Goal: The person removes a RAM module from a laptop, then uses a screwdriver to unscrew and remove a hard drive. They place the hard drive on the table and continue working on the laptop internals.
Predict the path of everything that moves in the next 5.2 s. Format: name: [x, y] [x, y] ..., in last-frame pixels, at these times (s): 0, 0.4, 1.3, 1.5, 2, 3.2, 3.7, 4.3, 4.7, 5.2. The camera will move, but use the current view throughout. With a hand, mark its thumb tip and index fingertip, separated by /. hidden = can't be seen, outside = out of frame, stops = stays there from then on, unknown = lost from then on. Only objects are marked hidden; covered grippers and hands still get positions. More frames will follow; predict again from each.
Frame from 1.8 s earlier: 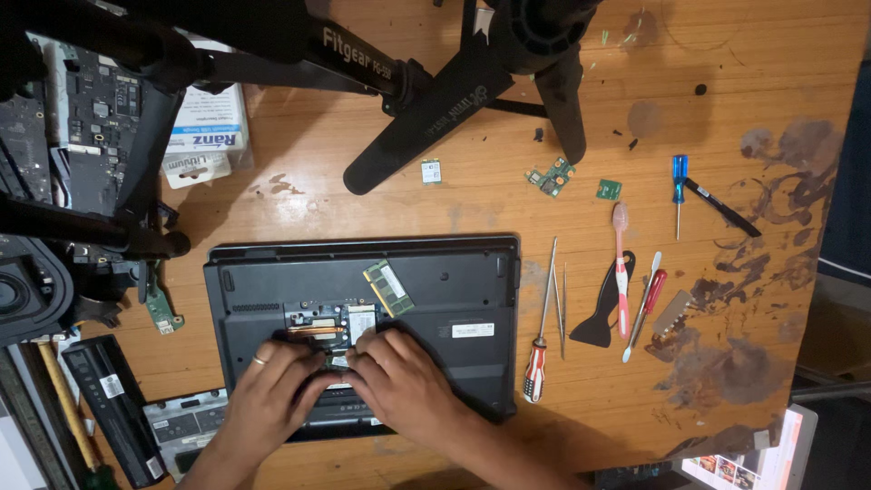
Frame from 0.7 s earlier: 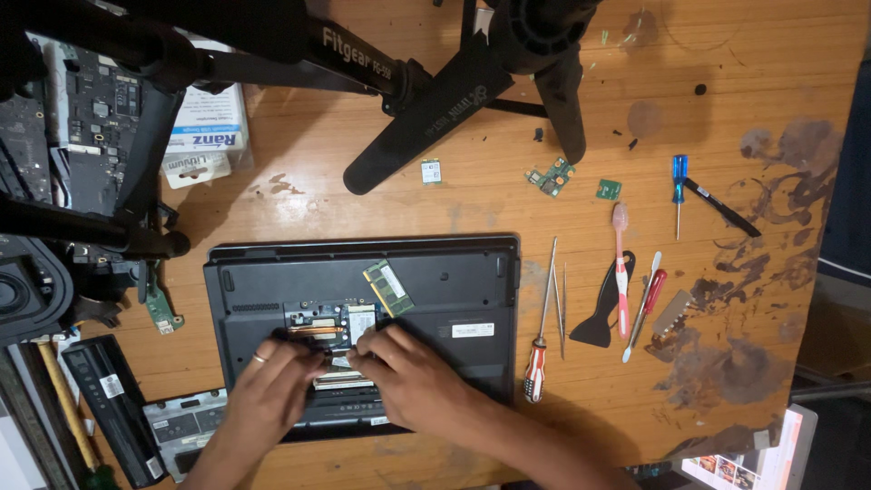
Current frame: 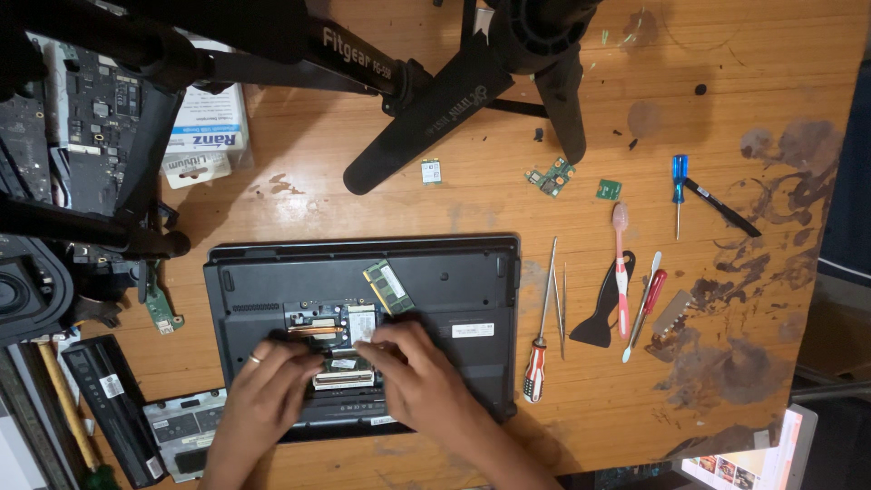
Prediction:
green RAM module with white label: [388, 289] [388, 289] [388, 289] [388, 289] [388, 289] [399, 290] [372, 320] [338, 359] [331, 363] [338, 363]
left hand: [311, 374]/[318, 355] [312, 376]/[319, 356] [319, 380]/[328, 355] [321, 378]/[327, 355] [261, 375]/[275, 372] [342, 355]/[327, 334] [318, 364]/[308, 341] [329, 378]/[325, 348] [328, 379]/[319, 358] [310, 382]/[311, 372]
right hand: [389, 368]/[361, 348] [374, 365]/[369, 349] [381, 375]/[358, 355] [374, 380]/[360, 354] [390, 378]/[359, 358] [400, 334]/[408, 306] [385, 369]/[366, 355] [353, 387]/[341, 367] [353, 376]/[343, 349] [357, 374]/[348, 363]

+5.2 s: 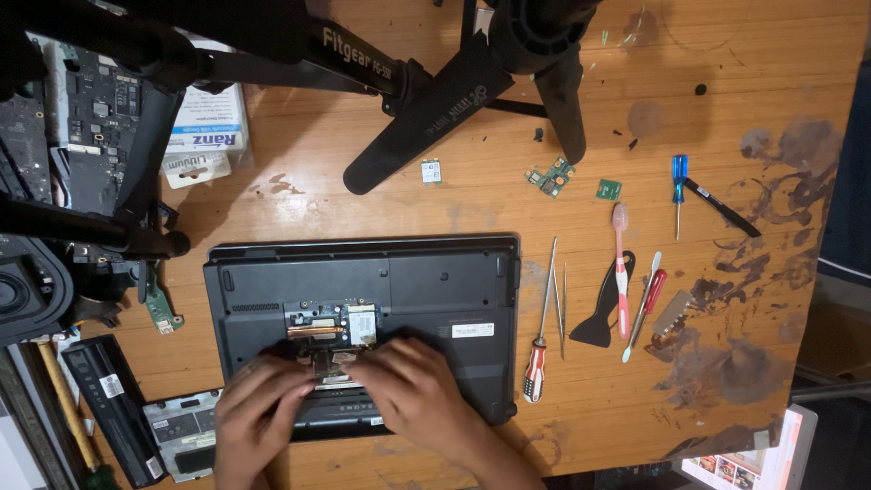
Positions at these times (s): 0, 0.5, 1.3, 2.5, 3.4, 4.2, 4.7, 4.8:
left hand: [309, 383]/[310, 373] [322, 381]/[322, 370] [316, 385]/[320, 371] [324, 380]/[324, 370] stops
right hand: [357, 375]/[347, 364] [359, 381]/[361, 372] [356, 385]/[361, 380] [354, 392]/[360, 372] stops

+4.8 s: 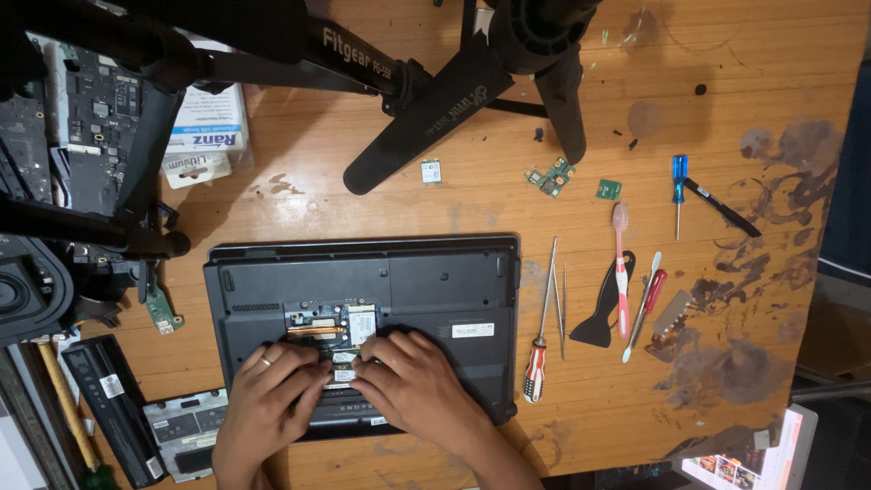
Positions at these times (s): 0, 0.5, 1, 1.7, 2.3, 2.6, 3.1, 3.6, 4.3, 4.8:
left hand: [328, 379]/[325, 369] [327, 378]/[326, 368] [327, 380]/[327, 368] [317, 382]/[326, 365] [318, 379]/[324, 363] [312, 376]/[315, 358] [303, 371]/[307, 357] [315, 374]/[318, 359] [316, 377]/[322, 358] [314, 372]/[317, 351]
right hand: [354, 390]/[361, 372] [356, 389]/[360, 372] [356, 389]/[361, 373] [369, 386]/[361, 371] [363, 383]/[358, 370] [365, 373]/[366, 361] [363, 369]/[371, 358] [363, 368]/[368, 357] [363, 368]/[367, 361] [390, 383]/[403, 380]

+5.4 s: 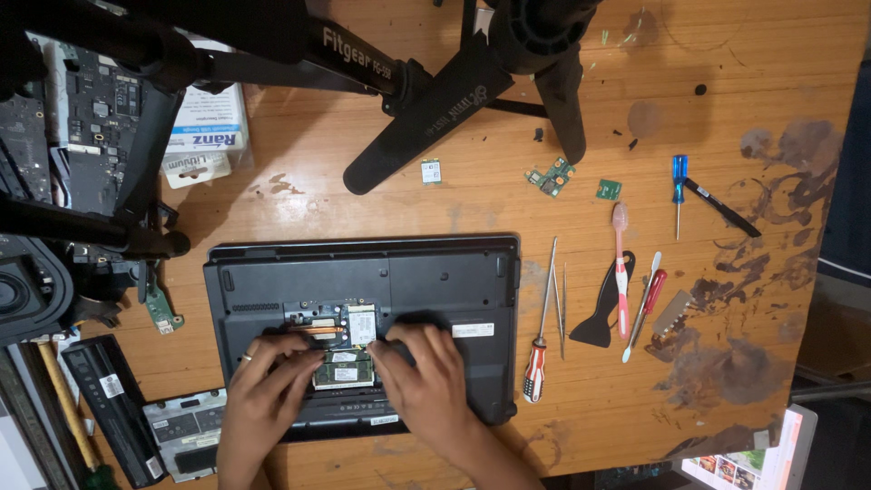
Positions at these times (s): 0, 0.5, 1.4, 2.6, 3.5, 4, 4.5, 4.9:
black laptop: [365, 333] [365, 333] [365, 333] [362, 351] stops
screwdriver with flag-patterned handle: [538, 351] [538, 351] [538, 351] [538, 351] [545, 272] [618, 437] [607, 350] [599, 378]
metal tweezers: [561, 310] [561, 310] [561, 310] [561, 310] [554, 270] [557, 293] stops
left hand: [316, 369]/[319, 349] [318, 368]/[317, 347] [277, 343]/[231, 315] [262, 336]/[213, 318] [265, 339]/[222, 321] stops
right hand: [370, 358]/[375, 344] [369, 354]/[379, 348] [458, 313]/[498, 277] [547, 307]/[568, 302] [552, 301]/[557, 295] [693, 410]/[717, 407] [549, 324]/[528, 319] [541, 313]/[534, 328]

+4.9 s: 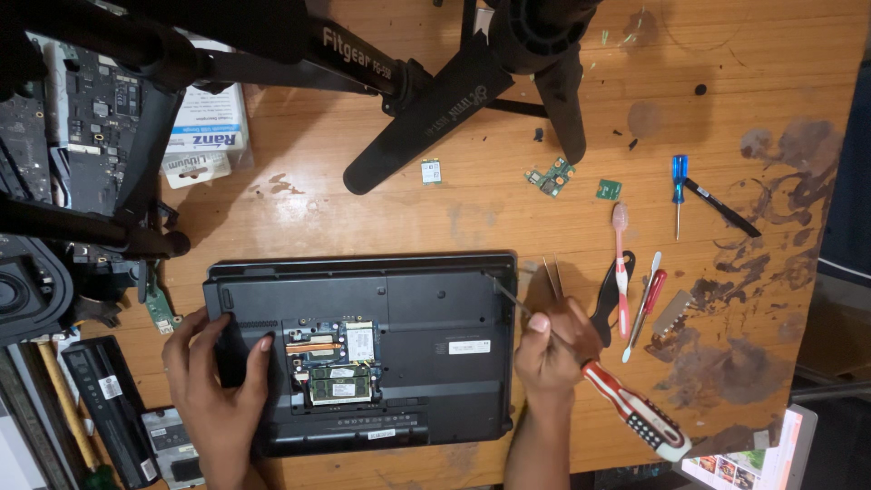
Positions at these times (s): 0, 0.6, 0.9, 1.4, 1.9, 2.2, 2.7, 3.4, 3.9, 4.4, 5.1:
screwdriver with flag-patterned handle: [599, 377] [556, 306] [512, 338] [528, 348] [546, 354] [549, 359] [544, 367] [524, 358] [551, 348] [536, 345] [559, 352]
left hand: [266, 342]/[226, 319] [269, 339]/[227, 318] [271, 344]/[224, 320] [504, 312]/[519, 298] [514, 307]/[521, 300] [505, 307]/[515, 302] [500, 299]/[504, 306] [510, 300]/[493, 297] [503, 294]/[495, 289] [498, 289]/[494, 288] [508, 294]/[501, 286]
right hand: [541, 312]/[534, 328] [503, 278]/[515, 273] [484, 297]/[485, 289] [485, 300]/[495, 286] [540, 329]/[565, 288] [519, 378]/[562, 340] [517, 346]/[521, 327] [488, 324]/[497, 305] [491, 313]/[511, 295] [486, 319]/[502, 300] [503, 322]/[519, 300]

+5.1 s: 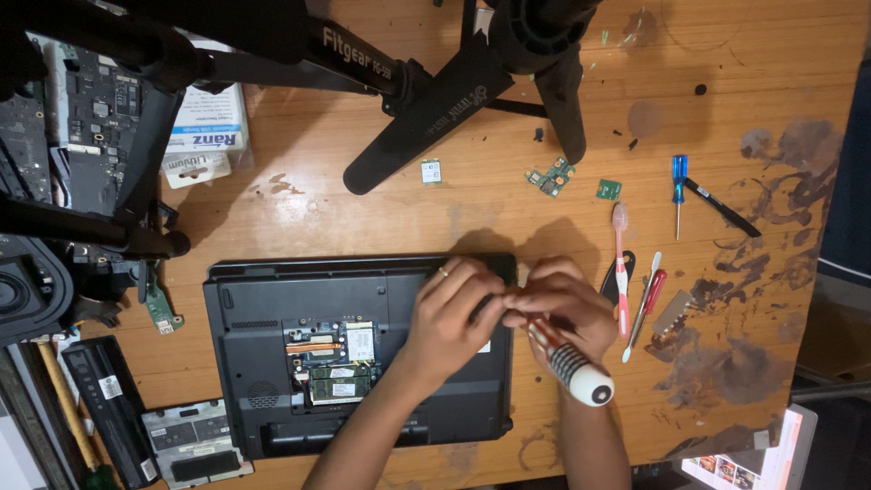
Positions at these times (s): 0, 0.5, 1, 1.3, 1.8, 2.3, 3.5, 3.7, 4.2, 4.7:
screwdriver with flag-patterned handle: [559, 354] [557, 351] [564, 347] [542, 355] [553, 355] [545, 352] [559, 364] [584, 390] [562, 359] [548, 395]
left hand: [508, 295]/[501, 288] [505, 292]/[495, 293] [499, 290]/[499, 295] [501, 295]/[496, 288] [502, 295]/[495, 294] [498, 292]/[498, 291] [494, 298]/[506, 286] [511, 331]/[514, 332] [485, 327]/[493, 334] [494, 346]/[501, 338]
right hand: [503, 323]/[519, 301] [509, 322]/[527, 301] [508, 344]/[520, 311] [500, 325]/[512, 305] [510, 346]/[511, 314] [517, 357]/[516, 318] [528, 327]/[520, 310] [577, 392]/[565, 357] [534, 357]/[546, 325] [535, 382]/[536, 361]

